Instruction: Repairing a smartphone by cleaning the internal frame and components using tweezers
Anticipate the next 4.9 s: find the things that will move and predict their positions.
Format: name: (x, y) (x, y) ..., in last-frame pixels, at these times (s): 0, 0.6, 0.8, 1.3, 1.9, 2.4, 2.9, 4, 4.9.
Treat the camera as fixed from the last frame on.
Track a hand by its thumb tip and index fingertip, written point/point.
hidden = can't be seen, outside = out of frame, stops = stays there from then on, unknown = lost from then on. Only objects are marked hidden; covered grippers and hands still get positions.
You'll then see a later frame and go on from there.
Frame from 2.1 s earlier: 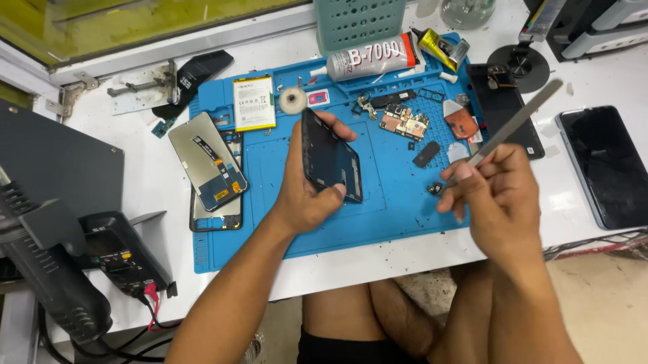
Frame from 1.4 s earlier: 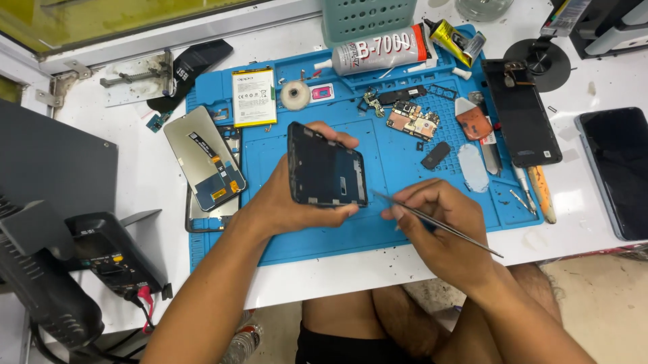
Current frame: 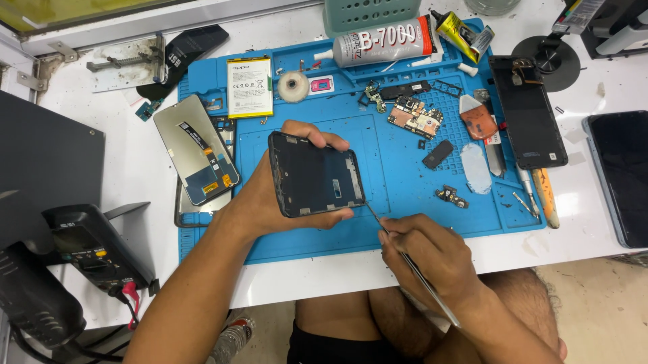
metal tweezers: (413, 267) (407, 270) (405, 269) (405, 262) (430, 252) (423, 250) (423, 249) (402, 242) (398, 230)
right hand: (382, 237)/(397, 252) (379, 236)/(399, 248) (379, 237)/(387, 240) (382, 231)/(389, 240) (397, 228)/(412, 235) (388, 232)/(402, 236) (388, 232)/(402, 236) (370, 220)/(383, 220) (369, 206)/(381, 210)

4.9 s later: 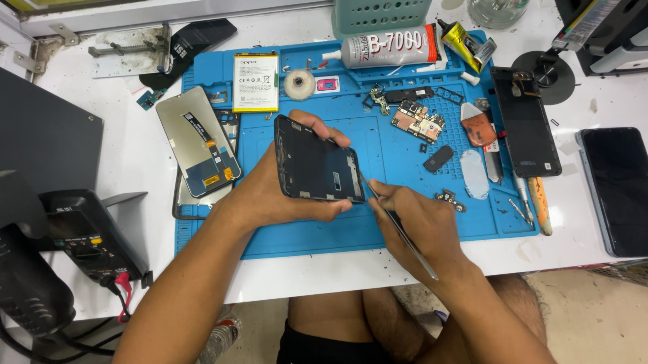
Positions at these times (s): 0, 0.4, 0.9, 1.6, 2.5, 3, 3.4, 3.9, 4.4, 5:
metal tweezers: (399, 229) (420, 232) (422, 233) (417, 232) (416, 222) (411, 218) (400, 205) (411, 204) (411, 201) (394, 190)
right hand: (371, 204)/(383, 209) (384, 210)/(399, 217) (384, 210)/(400, 218) (382, 206)/(398, 218) (383, 200)/(398, 209) (378, 195)/(392, 206) (370, 183)/(381, 196) (377, 181)/(392, 194) (376, 179)/(390, 192) (364, 175)/(377, 181)

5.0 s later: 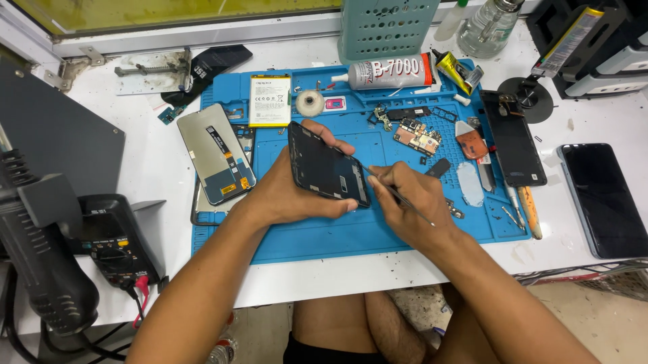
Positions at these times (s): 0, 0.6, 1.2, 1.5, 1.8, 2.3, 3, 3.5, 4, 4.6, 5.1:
black smartphone frame: (327, 167) (318, 168) (340, 205) (343, 210) (345, 215) (351, 224) (355, 218) (368, 229) (339, 176) (315, 143) (316, 142)
metal tweezers: (399, 196) (443, 184) (466, 194) (462, 193) (462, 184) (457, 179) (454, 199) (445, 196) (485, 206) (585, 289) (615, 323)
left hand: (352, 208)/(333, 146) (343, 215)/(340, 145) (332, 248)/(386, 167) (331, 252)/(388, 183) (329, 255)/(388, 194) (334, 265)/(396, 203) (345, 244)/(401, 184) (359, 259)/(407, 187) (342, 205)/(370, 137) (309, 151)/(334, 114) (287, 137)/(342, 117)
right hand: (372, 183)/(384, 189) (406, 166)/(415, 171) (426, 191)/(415, 184) (425, 190)/(415, 185) (436, 176)/(422, 186) (449, 162)/(427, 183) (418, 195)/(405, 189) (395, 201)/(409, 203) (443, 197)/(447, 227) (529, 313)/(550, 314) (565, 343)/(570, 355)

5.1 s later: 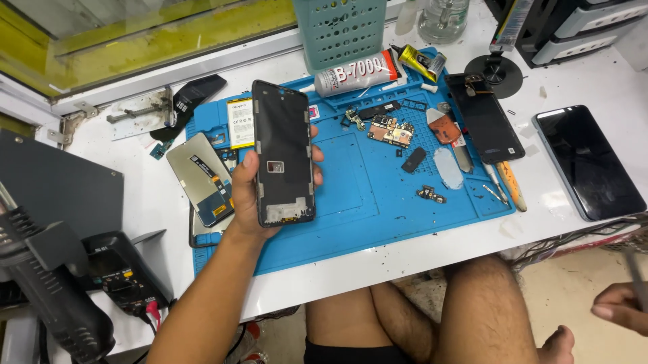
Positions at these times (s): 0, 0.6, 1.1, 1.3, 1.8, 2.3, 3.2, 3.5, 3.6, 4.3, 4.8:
black smartphone frame: (283, 154) (294, 164) (295, 173) (297, 178) (295, 189) (306, 194) stops
metal tweezers: (637, 283) (624, 282) (493, 246) (416, 248) (397, 231) (490, 210) (446, 254) (416, 261) (414, 261) (413, 261) (406, 264)
left hand: (252, 154)/(307, 125) (287, 178)/(314, 131) (279, 171)/(327, 141) (285, 176)/(330, 145) (230, 159)/(310, 132) (246, 150)/(292, 130) (255, 162)/(293, 138) (250, 162)/(295, 141) (252, 163)/(294, 142) (254, 161)/(294, 143) (257, 146)/(285, 144)
right hand: (587, 311)/(595, 323) (624, 247)/(610, 247) (429, 238)/(430, 228) (366, 249)/(362, 244) (355, 230)/(357, 248) (439, 206)/(446, 198) (404, 236)/(414, 241) (374, 243)/(391, 249) (373, 242)/(388, 247) (377, 239)/(390, 250) (379, 238)/(390, 251)

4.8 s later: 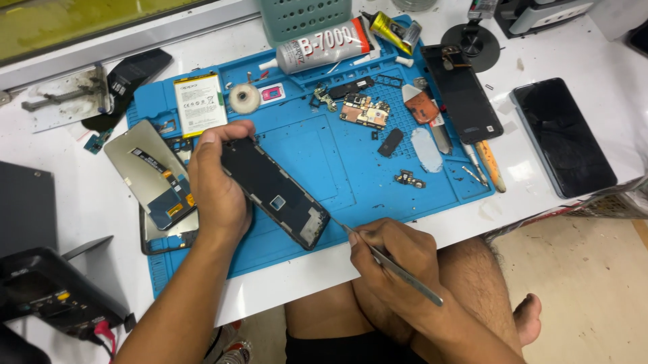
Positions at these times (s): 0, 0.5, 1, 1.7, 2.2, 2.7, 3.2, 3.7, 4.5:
black smartphone frame: (273, 192) (274, 196) (269, 195) (272, 206) (272, 206) (275, 208) (275, 208) (277, 203) (282, 197)
metal tweezers: (386, 261) (386, 272) (385, 265) (398, 267) (399, 266) (400, 267) (401, 267) (397, 268) (395, 257)
left hand: (210, 137)/(244, 133) (236, 154)/(252, 139) (237, 161)/(251, 142) (241, 181)/(257, 158) (241, 184)/(257, 161) (243, 182)/(259, 160) (244, 183)/(258, 161) (242, 171)/(259, 158) (246, 157)/(259, 156)

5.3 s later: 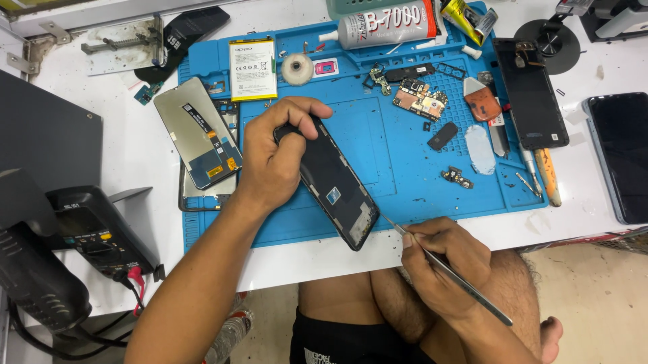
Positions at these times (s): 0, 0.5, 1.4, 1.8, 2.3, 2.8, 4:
metal tweezers: (449, 271) (433, 270) (442, 263) (441, 263) (425, 254) (442, 248) (443, 251)
right hand: (410, 232)/(422, 249) (401, 233)/(414, 249) (408, 231)/(416, 242) (405, 230)/(416, 242) (393, 225)/(399, 233) (406, 223)/(405, 234) (407, 227)/(410, 221)

